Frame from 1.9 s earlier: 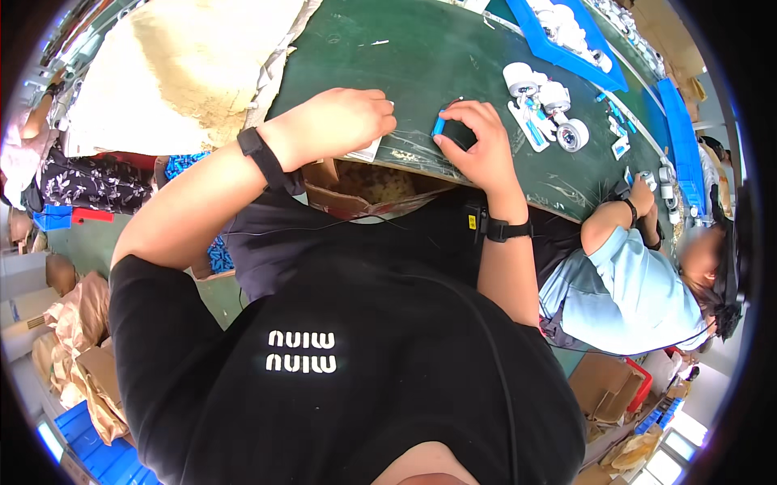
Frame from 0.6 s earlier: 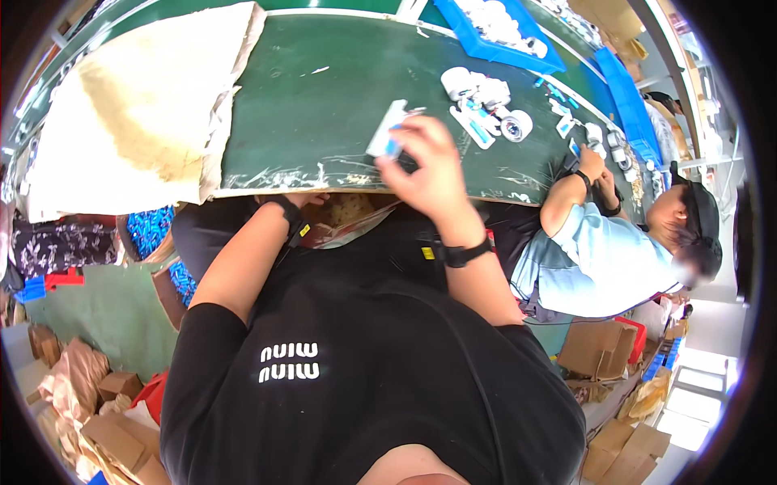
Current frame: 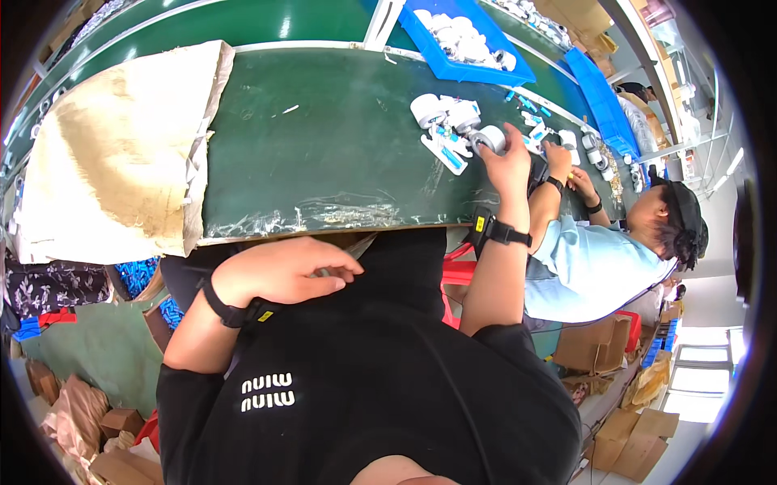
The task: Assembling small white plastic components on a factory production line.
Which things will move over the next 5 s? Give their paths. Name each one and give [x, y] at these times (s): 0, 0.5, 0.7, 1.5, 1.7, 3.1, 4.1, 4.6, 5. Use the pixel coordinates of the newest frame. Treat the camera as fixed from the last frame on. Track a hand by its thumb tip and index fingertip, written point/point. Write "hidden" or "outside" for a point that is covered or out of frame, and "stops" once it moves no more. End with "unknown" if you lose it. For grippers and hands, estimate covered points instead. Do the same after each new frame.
white mini fan with wired handle: [488, 141] [400, 54] [321, 33] [312, 40] [315, 41] [322, 3] [191, 31] stops
white mini fan with wired handle: [427, 110] [427, 110] [427, 110] [427, 110] [427, 110] hidden [385, 67] [318, 34] [322, 28]
left hand: [341, 276]/[355, 266] [406, 90]/[405, 43] [333, 44]/[345, 31] [300, 44]/[325, 41] [302, 45]/[326, 38] [334, 20]/outside [390, 87]/[384, 45] [333, 49]/[338, 27] [329, 29]/[343, 22]
right hand: [484, 144]/[507, 124] [410, 69]/[434, 24] [380, 56]/[376, 45] [325, 103]/[324, 93] [324, 106]/[327, 96] [383, 90]/[392, 68] [416, 54]/[407, 50] [340, 87]/[339, 79] [344, 81]/[348, 69]

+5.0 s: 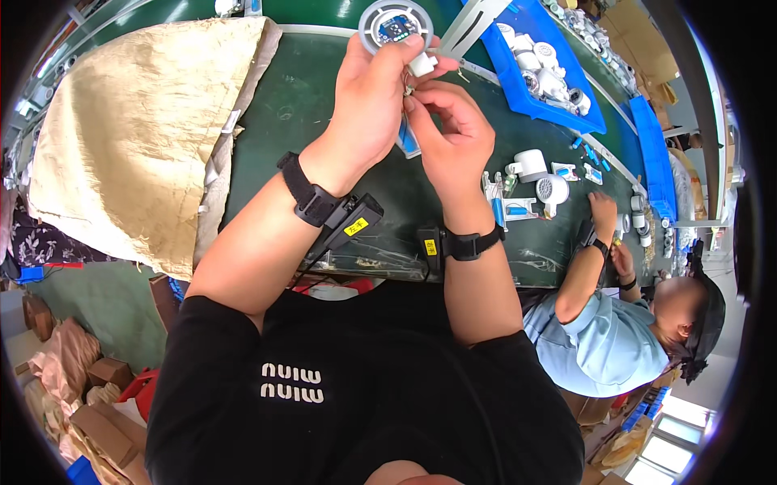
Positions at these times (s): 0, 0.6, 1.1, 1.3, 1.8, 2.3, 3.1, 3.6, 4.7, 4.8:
white mini fan with wired handle: [396, 29] [400, 35] [402, 38] [401, 39] [404, 39] outside outside stops
white mini fan with wired handle: [531, 165] [531, 165] [531, 165] [531, 165] [531, 165] [531, 165] [491, 119] [398, 50] [384, 47] [392, 51]
left hand: [409, 37]/[426, 30] [426, 53]/[408, 35] [431, 57]/[413, 44] [432, 59]/[413, 42] [429, 58]/[411, 42] outside [447, 137]/[451, 88] [409, 50]/[427, 53] [362, 38]/[411, 53] [368, 42]/[408, 49]
right hand: [411, 103]/[419, 90] [404, 111]/[417, 96] [410, 114]/[421, 98] [409, 114]/[421, 98] [407, 115]/[419, 97] [427, 101]/[441, 85] [478, 122]/[500, 87] [420, 118]/[423, 110] [396, 125]/[399, 116] [395, 127]/[397, 117]

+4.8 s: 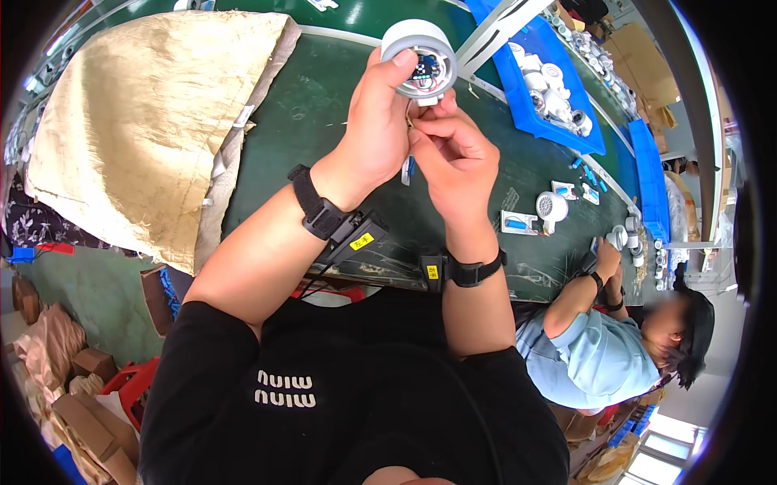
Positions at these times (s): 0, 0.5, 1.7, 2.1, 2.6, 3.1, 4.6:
white mini fan with wired handle: [419, 59] [418, 62] outside outside stops
white mini fan with wired handle: [551, 206] [551, 206] [551, 206] [551, 206] [537, 186] [433, 62] [404, 56]
left hand: [400, 48]/[435, 59] [401, 52]/[446, 64] [349, 22]/outside [358, 64]/[370, 58] [423, 107]/[436, 103] [455, 77]/[448, 61] [379, 36]/[432, 54]
right hand: [412, 135]/[416, 125] [413, 136]/[417, 125] [423, 113]/[423, 118] [435, 115]/[436, 117] [532, 185]/[550, 170] [482, 111]/[482, 108] [409, 139]/[419, 123]

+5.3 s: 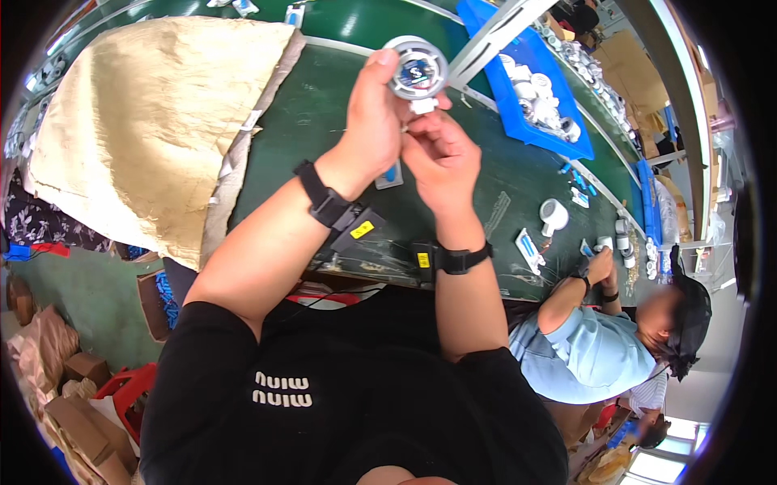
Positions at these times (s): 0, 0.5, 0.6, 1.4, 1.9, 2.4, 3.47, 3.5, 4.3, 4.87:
white mini fan with wired handle: [415, 69] outside outside [227, 2] stops
white mini fan with wired handle: [554, 215] [554, 215] [554, 215] [535, 194] [388, 57] [375, 47] [402, 53] [401, 54] [408, 54] [410, 54]
left hand: [373, 46]/[435, 75] outside outside [447, 151]/[455, 132] [386, 48]/[402, 53] [355, 36]/[396, 49] [372, 37]/[425, 60] stops
right hand: [400, 140]/[407, 127] [390, 125]/[396, 119] [389, 125]/[395, 120] [530, 188]/[553, 184] [440, 95]/[443, 90] [387, 114]/[392, 104] [398, 116]/[397, 101] [398, 115]/[396, 101] stops

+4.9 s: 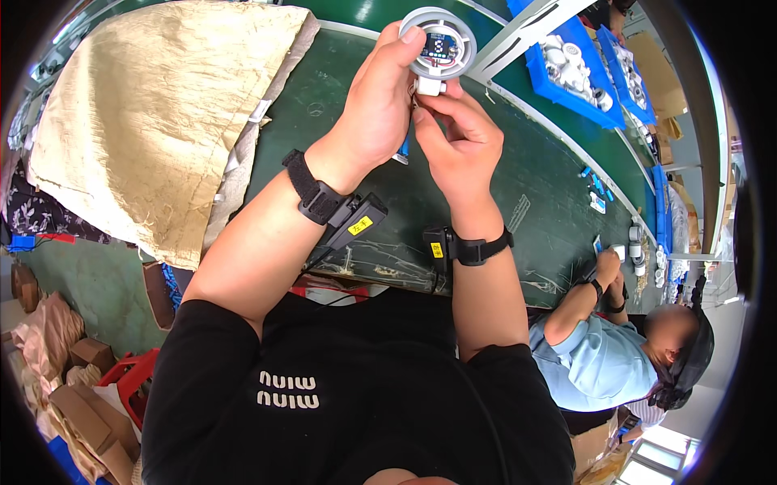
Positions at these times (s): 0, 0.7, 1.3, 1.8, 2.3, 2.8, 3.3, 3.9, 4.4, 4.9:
white mini fan with wired handle: [437, 44] [439, 16] outside stops
white mini fan with wired handle: hidden [616, 246] [616, 246] [577, 212] [583, 53] [555, 26] [561, 56] [590, 77] [621, 99] outside
left hand: [403, 24]/[461, 48] [457, 46]/outside [373, 4]/[372, 4] [457, 88]/[460, 82] [498, 104]/[484, 70] [425, 37]/[465, 60] [436, 41]/[476, 58] [455, 55]/[464, 44] [466, 57]/[463, 35] outside
right hand: [418, 112]/[419, 95] [395, 96]/[411, 80] [426, 104]/[435, 96] [545, 201]/[564, 198] [510, 103]/[530, 79] [435, 118]/[439, 100] [436, 119]/[434, 107] [437, 118]/[438, 107] [439, 111]/[442, 99] [440, 99]/[439, 94]

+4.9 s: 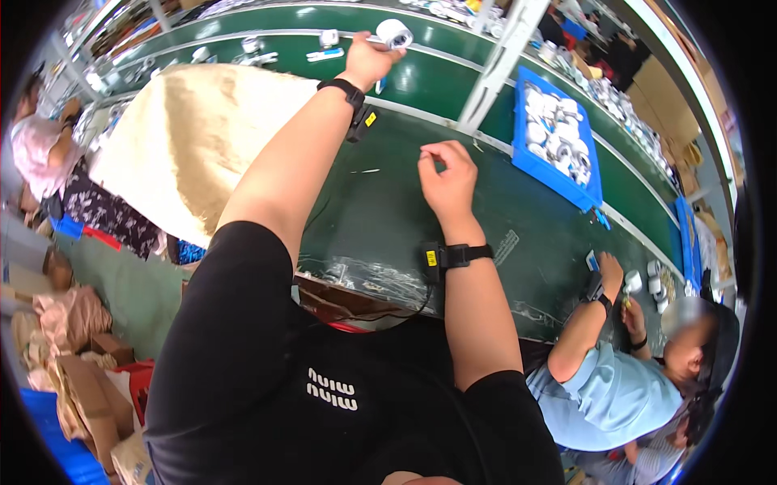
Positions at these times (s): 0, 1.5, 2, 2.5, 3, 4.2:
rounded cardboard box of blue batteries: hidden [202, 236] [205, 230] [204, 235] [201, 235] [220, 247]
left hand: [403, 51]/[380, 40] [242, 272]/[232, 265] [239, 238]/[241, 237] [240, 245]/[244, 246] [238, 230]/[244, 236] [253, 275]/[256, 278]
right hand: [429, 153]/[429, 149] [306, 242]/[320, 188] [296, 243]/[312, 189] [307, 239]/[324, 185] [290, 236]/[308, 187] [291, 245]/[302, 198]

